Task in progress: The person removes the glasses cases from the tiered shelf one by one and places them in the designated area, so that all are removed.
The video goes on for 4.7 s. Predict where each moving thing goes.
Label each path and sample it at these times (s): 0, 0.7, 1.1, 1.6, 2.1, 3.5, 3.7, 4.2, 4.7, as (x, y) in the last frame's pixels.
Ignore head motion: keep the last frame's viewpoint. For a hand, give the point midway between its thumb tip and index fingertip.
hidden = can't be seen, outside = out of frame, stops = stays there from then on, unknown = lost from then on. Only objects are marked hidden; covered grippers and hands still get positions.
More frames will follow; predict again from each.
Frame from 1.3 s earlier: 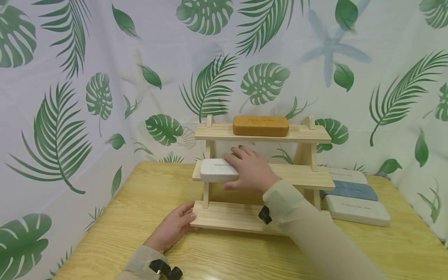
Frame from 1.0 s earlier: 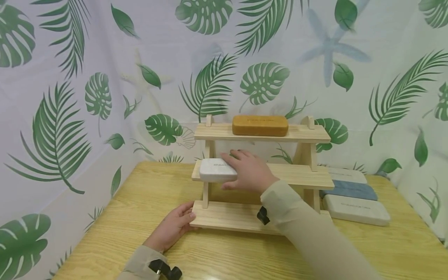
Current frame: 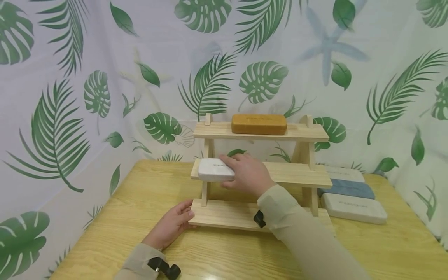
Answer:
white glasses case: (225, 170) (228, 174) (229, 177) (234, 180) (242, 181) (299, 184) (312, 189) (344, 204) (367, 214)
right hand: (228, 168) (230, 172) (232, 176) (236, 178) (243, 179) (294, 182) (305, 187) (337, 200) (360, 209)

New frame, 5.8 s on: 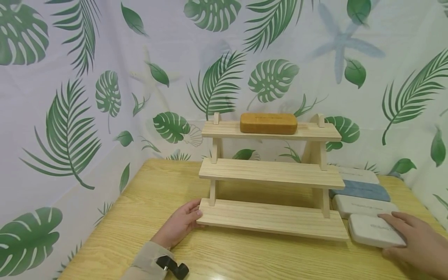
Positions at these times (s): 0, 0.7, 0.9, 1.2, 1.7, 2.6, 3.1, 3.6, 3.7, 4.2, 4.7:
white glasses case: (382, 231) (377, 226) (377, 226) (377, 229) (370, 235) stops
right hand: (373, 226) (366, 222) (366, 223) (367, 223) (366, 223) (350, 196) (324, 179) (303, 161) (299, 158) (288, 143) (280, 132)

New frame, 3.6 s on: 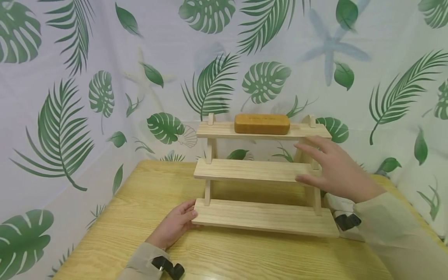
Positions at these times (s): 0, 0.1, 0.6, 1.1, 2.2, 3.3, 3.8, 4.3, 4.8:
orange glasses case: (262, 124) (262, 124) (262, 124) (262, 124) (262, 124) (263, 128) (267, 134) (278, 139) (293, 156)
right hand: (295, 160) (292, 158) (281, 143) (273, 132) (255, 127) (257, 131) (261, 136) (271, 141) (286, 157)

